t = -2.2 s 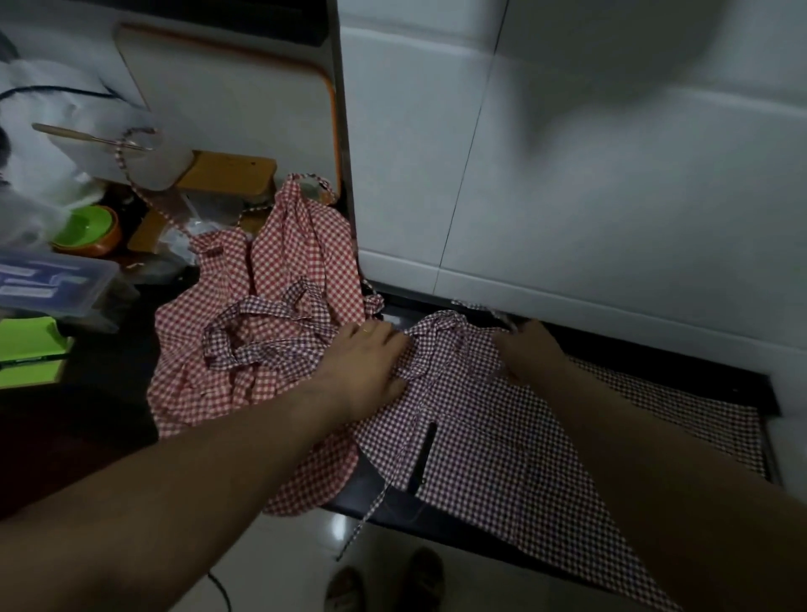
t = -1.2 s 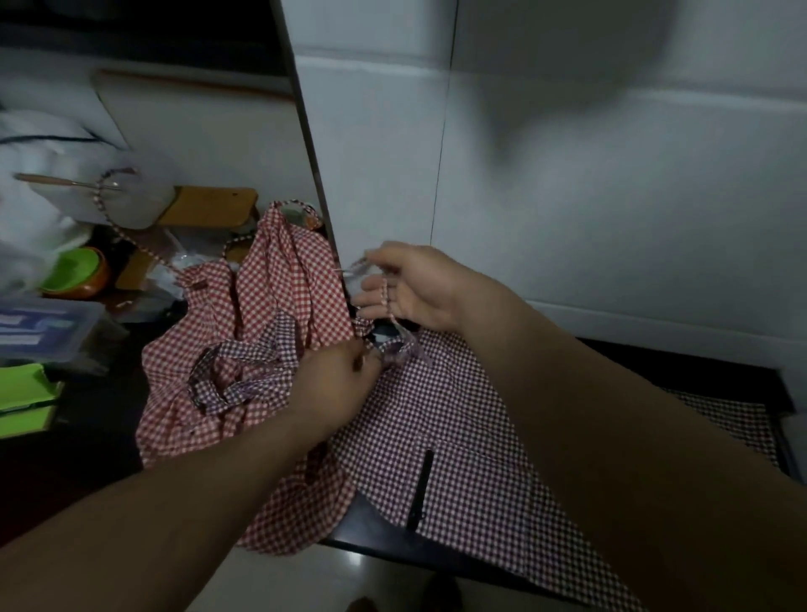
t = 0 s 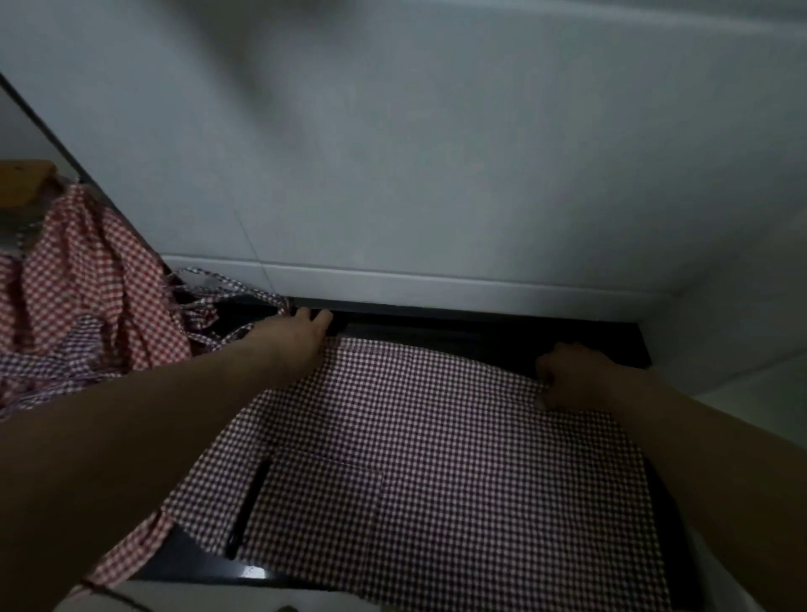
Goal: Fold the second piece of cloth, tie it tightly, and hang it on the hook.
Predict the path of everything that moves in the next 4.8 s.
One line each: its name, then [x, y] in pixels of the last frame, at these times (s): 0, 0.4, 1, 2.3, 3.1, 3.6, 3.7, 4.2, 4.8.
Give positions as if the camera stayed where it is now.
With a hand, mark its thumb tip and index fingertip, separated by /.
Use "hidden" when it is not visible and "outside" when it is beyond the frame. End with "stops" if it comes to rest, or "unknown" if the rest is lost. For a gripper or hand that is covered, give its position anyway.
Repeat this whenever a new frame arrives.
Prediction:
dark purple checkered apron: [422, 461] [405, 498] [419, 327] [404, 419] [279, 423] [259, 439] [245, 448] [212, 526] [324, 449]
left hand: [322, 350]/[322, 319] [277, 393]/[297, 364] [122, 374]/[160, 328] [198, 488]/[172, 469] outside outside outside outside outside
right hand: [535, 406]/[542, 384] [548, 443]/[553, 442] [711, 415]/[706, 392] [278, 466]/[285, 449] [172, 463]/[214, 450] [170, 385]/[172, 400] [156, 397]/[151, 411] outside [137, 592]/[144, 605]

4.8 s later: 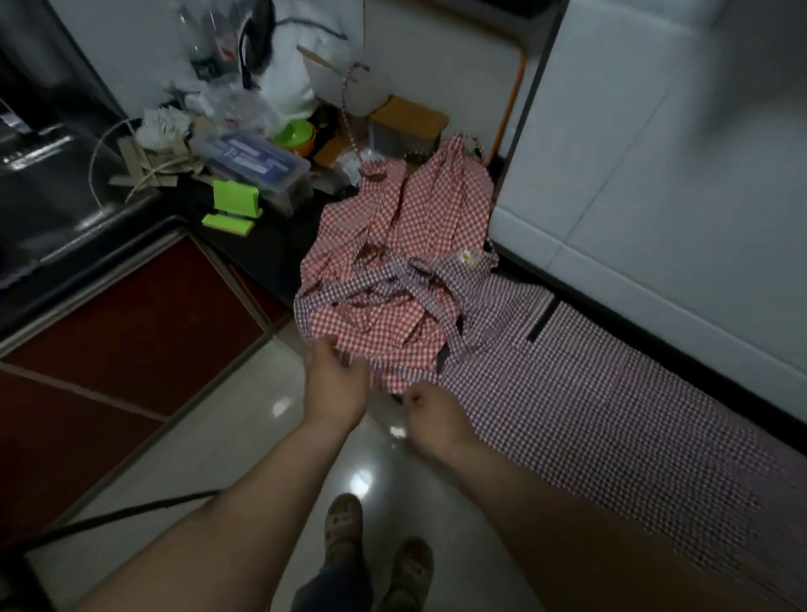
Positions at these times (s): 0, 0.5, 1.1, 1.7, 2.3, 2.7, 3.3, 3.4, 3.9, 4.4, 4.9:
dark purple checkered apron: [580, 391] [560, 339] [569, 331] [576, 357] [553, 338] [549, 340] [548, 338] [572, 335] [580, 363] [606, 370] [593, 413]
left hand: [362, 353]/[341, 338] [396, 266]/[388, 233] [464, 249]/[458, 252] [428, 231]/[422, 235] [406, 220]/[396, 222] [400, 214]/[400, 230] [395, 207]/[408, 209] [392, 206]/[400, 208] [435, 205]/[414, 212] [528, 221]/[518, 229] [511, 306]/[522, 293]
right hand: [411, 402]/[408, 412] [434, 270]/[439, 265] [486, 266]/[484, 255] [472, 292]/[488, 309] [360, 288]/[383, 280] [388, 281]/[390, 263] [393, 298]/[387, 278] [432, 284]/[424, 264] [458, 294]/[467, 282] [559, 278]/[525, 296] [573, 347]/[573, 341]

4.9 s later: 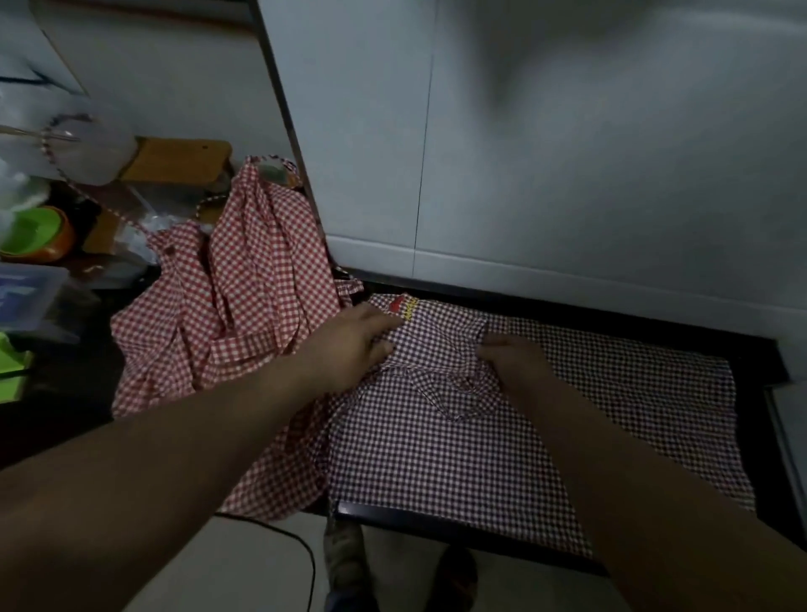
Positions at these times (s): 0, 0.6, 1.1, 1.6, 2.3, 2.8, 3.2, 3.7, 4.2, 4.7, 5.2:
dark purple checkered apron: [517, 423] [557, 415] [599, 426] [600, 429] [590, 459] [605, 426] [639, 493] [601, 504] [596, 505] [644, 554] [596, 505]
left hand: [390, 346]/[397, 321] [429, 373]/[409, 324] [421, 359]/[417, 319] [449, 355]/[446, 319] [432, 341]/[428, 327] [438, 311]/[431, 293] [413, 406]/[425, 384] [409, 468]/[421, 430] [399, 465]/[405, 440] [463, 463]/[443, 444] [529, 446]/[518, 391]
right hand: [472, 354]/[469, 346] [465, 387]/[476, 348] [484, 396]/[485, 355] [480, 391]/[476, 353] [643, 385]/[646, 366] [708, 367]/[696, 342] [742, 429]/[765, 425] [765, 515]/[756, 490] [751, 518]/[740, 502] [717, 528]/[734, 524] [572, 463]/[580, 418]

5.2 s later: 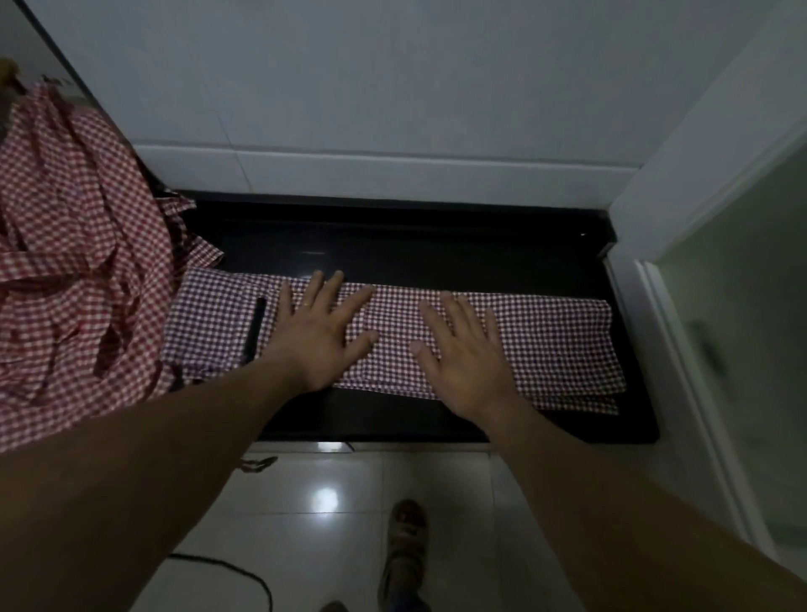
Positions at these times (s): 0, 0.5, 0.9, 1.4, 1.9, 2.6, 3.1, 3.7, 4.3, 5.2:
dark purple checkered apron: [397, 341] [408, 315] [408, 315] [408, 315] [322, 329] [297, 332] [308, 323] [405, 322] [413, 320] [454, 304]
left hand: [375, 331]/[366, 284] [510, 328]/[503, 289] [508, 318]/[503, 280] [292, 327]/[276, 288] [172, 343]/[162, 353] [178, 374]/[170, 396] [210, 330]/[216, 320] [281, 308]/[270, 329] [310, 316]/[273, 319] [365, 303]/[348, 318]
right hand: [419, 340]/[428, 300] [512, 326]/[527, 290] [513, 319]/[521, 282] [322, 311]/[324, 275] [218, 353]/[221, 327] [214, 336]/[223, 333] [230, 288]/[228, 323] [310, 326]/[333, 331] [333, 320]/[337, 315] [397, 279]/[404, 283]

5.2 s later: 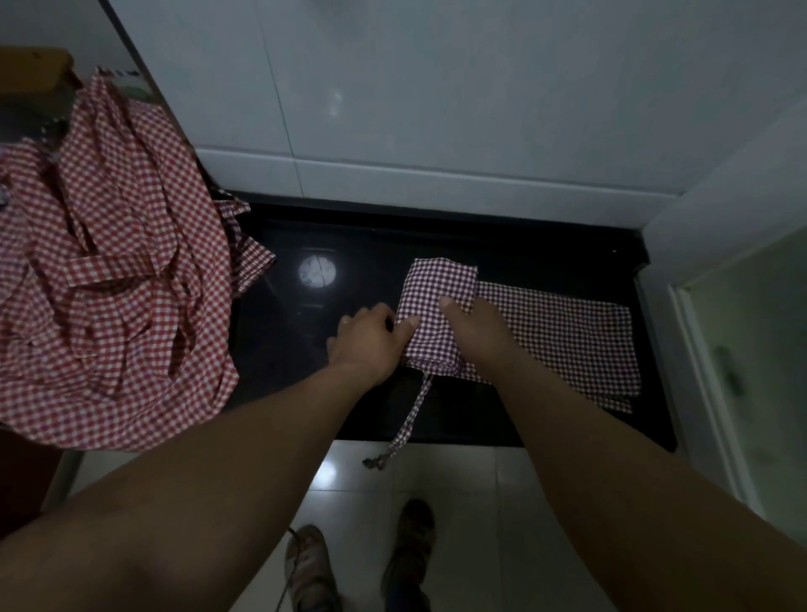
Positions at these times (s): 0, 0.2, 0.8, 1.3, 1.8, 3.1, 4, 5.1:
dark purple checkered apron: [511, 328] [518, 324] [517, 317] [508, 305] [510, 305] [426, 314] [483, 329] [497, 324]
left hand: [417, 316]/[396, 327] [410, 297]/[399, 327] [439, 305]/[414, 305] [431, 264]/[437, 294] [466, 293]/[440, 291] [391, 303]/[375, 299] [475, 308]/[447, 299] [486, 348]/[483, 345]
right hand: [447, 293]/[449, 295] [462, 290]/[470, 294] [443, 320]/[455, 297] [449, 267]/[426, 292] [487, 289]/[483, 298] [427, 309]/[421, 303] [494, 299]/[507, 315] [477, 398]/[489, 394]

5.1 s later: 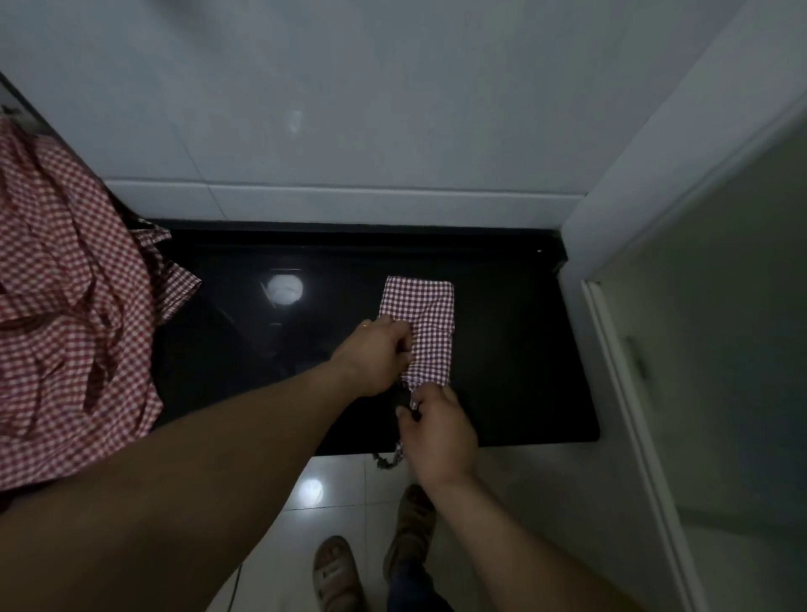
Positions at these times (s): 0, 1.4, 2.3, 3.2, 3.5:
dark purple checkered apron: [420, 331] [408, 345] [417, 339] [382, 275] [380, 361]
left hand: [410, 355]/[406, 352] [389, 413]/[417, 360] [427, 364]/[412, 376] [366, 292]/[373, 261] [406, 406]/[392, 352]
right hand: [400, 405]/[412, 400] [373, 495]/[397, 534] [419, 240]/[421, 259] [434, 265]/[429, 280] [474, 330]/[472, 339]

